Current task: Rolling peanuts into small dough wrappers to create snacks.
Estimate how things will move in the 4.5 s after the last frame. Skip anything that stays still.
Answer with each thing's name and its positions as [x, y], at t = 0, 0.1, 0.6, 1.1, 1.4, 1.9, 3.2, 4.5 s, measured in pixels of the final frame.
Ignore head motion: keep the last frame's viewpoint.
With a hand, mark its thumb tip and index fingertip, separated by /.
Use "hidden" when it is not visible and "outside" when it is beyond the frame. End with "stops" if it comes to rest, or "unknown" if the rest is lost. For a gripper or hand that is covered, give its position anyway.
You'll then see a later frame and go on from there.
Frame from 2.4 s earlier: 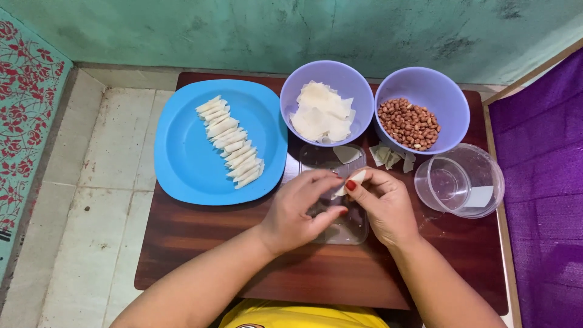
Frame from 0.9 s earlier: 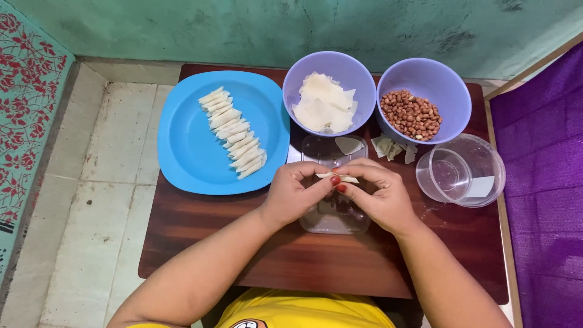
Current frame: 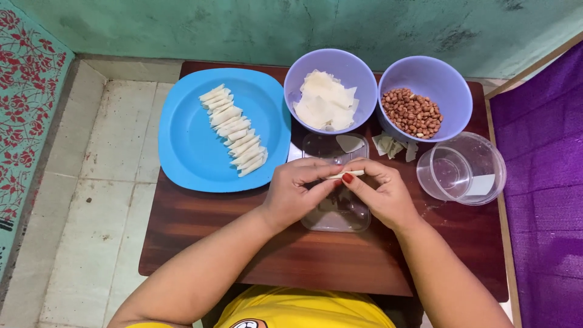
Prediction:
rolled dough wrapper snack: [344, 175] [344, 175] [337, 176] [341, 181] [348, 177] [346, 178] [335, 169] [332, 178]
left hand: [339, 181]/[343, 167] [340, 180]/[343, 170] [338, 178]/[339, 171] [339, 181]/[341, 177] [344, 192]/[350, 169] [340, 181]/[345, 175] [337, 173]/[338, 164] [332, 181]/[319, 181]
right hand: [344, 176]/[338, 175] [346, 176]/[339, 176] [340, 185]/[340, 164] [338, 181]/[336, 179] [344, 177]/[344, 178] [345, 184]/[349, 166] [343, 178]/[345, 167] [448, 140]/[436, 161]

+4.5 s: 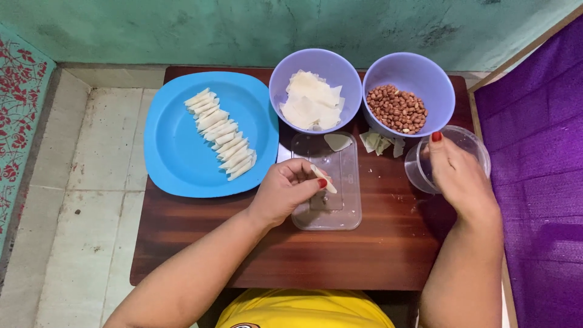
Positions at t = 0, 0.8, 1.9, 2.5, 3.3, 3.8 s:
left hand: [323, 181]/[310, 182] [322, 179]/[319, 152] [320, 176]/[313, 143] [321, 176]/[315, 141] [326, 183]/[325, 160] [328, 185]/[329, 161]
right hand: [435, 136]/[425, 156] [377, 185]/[378, 175] [356, 190]/[344, 181] [359, 182]/[346, 169] [360, 185]/[342, 167] [329, 207]/[340, 172]

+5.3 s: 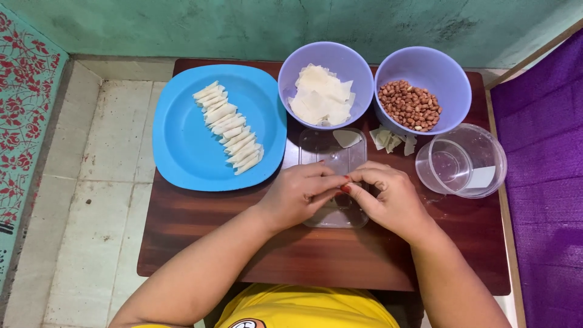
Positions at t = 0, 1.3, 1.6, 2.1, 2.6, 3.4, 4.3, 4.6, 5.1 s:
rolled dough wrapper snack: [343, 185] [336, 184] [337, 183] [339, 185] [339, 187] [343, 188] [208, 105] stops
left hand: [340, 190]/[352, 179] [340, 188]/[343, 180] [343, 188]/[343, 180] [340, 188]/[341, 182] [342, 192]/[342, 175] [340, 191]/[343, 184] [216, 108]/[216, 107] [213, 109]/[214, 108] [210, 101]/[214, 102]
right hand: [347, 185]/[346, 186] [342, 188]/[347, 186] [348, 185]/[347, 184] [345, 189]/[345, 176] [349, 190]/[345, 175] [344, 191]/[341, 186] [341, 185]/[339, 176] [339, 185]/[337, 180] [340, 187]/[338, 181]

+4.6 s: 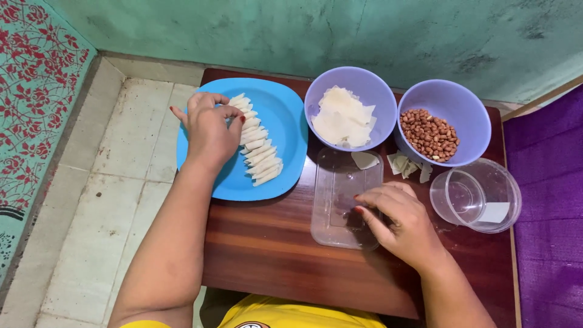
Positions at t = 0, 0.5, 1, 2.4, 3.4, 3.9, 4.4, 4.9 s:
rolled dough wrapper snack: [232, 118] [230, 114] [233, 114] [242, 126] stops
flat dough wrapper piece: hidden hidden hidden [357, 123] [365, 123] [356, 197] [349, 193] [351, 193]
left hand: [237, 119]/[238, 119] [235, 111]/[238, 113] [241, 116]/[242, 113] [356, 221]/[349, 216] [350, 218]/[350, 212] [344, 204]/[341, 201] [340, 204]/[348, 196] [345, 209]/[348, 200]
right hand: [357, 207]/[355, 202] [358, 210]/[357, 203] [357, 205]/[357, 200] [377, 123]/[358, 114] [371, 120]/[362, 106] [361, 193]/[358, 185] [352, 190]/[357, 187] [361, 190]/[361, 187]

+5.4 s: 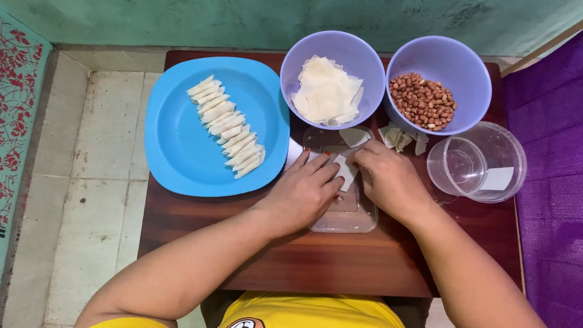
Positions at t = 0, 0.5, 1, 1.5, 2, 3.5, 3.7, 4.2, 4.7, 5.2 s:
pinch of peanuts: hidden hidden hidden hidden hidden hidden [403, 99] [367, 176] [344, 185] [347, 186]
right hand: [362, 165]/[355, 165] [470, 119]/[465, 111] [423, 89]/[413, 86] [410, 123]/[406, 79] [436, 80]/[424, 61] [412, 104]/[404, 100] [410, 103]/[401, 102] [378, 176]/[370, 174] [351, 189]/[348, 186] [349, 189]/[351, 183]

